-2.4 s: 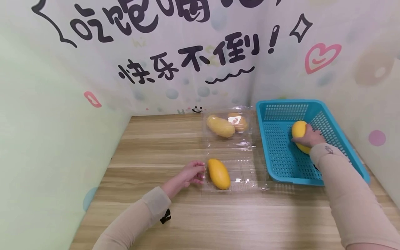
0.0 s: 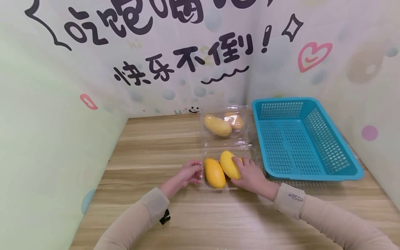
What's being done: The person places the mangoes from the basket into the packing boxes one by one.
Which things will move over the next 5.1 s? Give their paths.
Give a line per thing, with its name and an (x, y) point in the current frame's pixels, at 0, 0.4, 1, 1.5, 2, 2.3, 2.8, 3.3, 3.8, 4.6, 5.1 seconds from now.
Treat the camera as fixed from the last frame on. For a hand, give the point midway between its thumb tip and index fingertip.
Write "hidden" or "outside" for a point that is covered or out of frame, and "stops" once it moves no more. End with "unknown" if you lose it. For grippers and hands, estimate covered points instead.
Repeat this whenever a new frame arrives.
clear plastic clamshell box: (231, 169) (226, 170) (222, 171) stops
left hand: (202, 167) (198, 167) (193, 169) (192, 165) (193, 155) (192, 155) (192, 155) (192, 156) (192, 157) (190, 169) (188, 179)
right hand: (232, 169) (227, 171) (243, 152) (245, 149) (244, 146) (244, 146) (245, 146) (244, 149) (247, 151) (248, 167) (249, 182)

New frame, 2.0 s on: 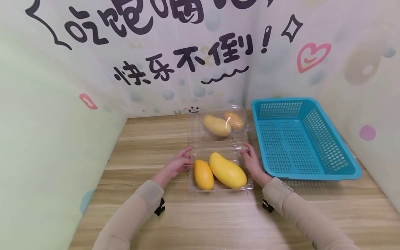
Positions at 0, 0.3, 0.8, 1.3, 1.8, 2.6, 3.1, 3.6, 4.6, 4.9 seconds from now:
small orange-yellow mango: (203, 174) (203, 174) (203, 174) (203, 174) (203, 174) (203, 174) (203, 174) (203, 174) (208, 171) (210, 167)
large yellow mango: (227, 171) (227, 171) (227, 171) (227, 171) (227, 171) (227, 171) (227, 171) (227, 171) (229, 167) (230, 162)
clear plastic clamshell box: (221, 170) (221, 170) (221, 170) (221, 169) (221, 170) (219, 171) (220, 172) (221, 169) (221, 167) (224, 162)
left hand: (192, 155) (192, 155) (192, 154) (191, 155) (192, 157) (190, 168) (188, 178) (192, 183) (194, 181) (198, 180)
right hand: (243, 146) (243, 146) (245, 146) (244, 148) (247, 151) (248, 167) (249, 181) (248, 179) (248, 176) (251, 172)

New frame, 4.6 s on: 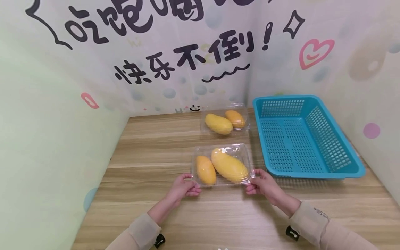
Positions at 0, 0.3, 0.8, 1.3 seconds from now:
small orange-yellow mango: (206, 170) (208, 167) (213, 158) (214, 155)
large yellow mango: (230, 166) (232, 161) (236, 154) (237, 151)
clear plastic clamshell box: (223, 165) (225, 161) (229, 154) (230, 150)
left hand: (195, 180) (199, 179) (204, 169) (205, 165)
right hand: (249, 175) (252, 170) (256, 166) (256, 162)

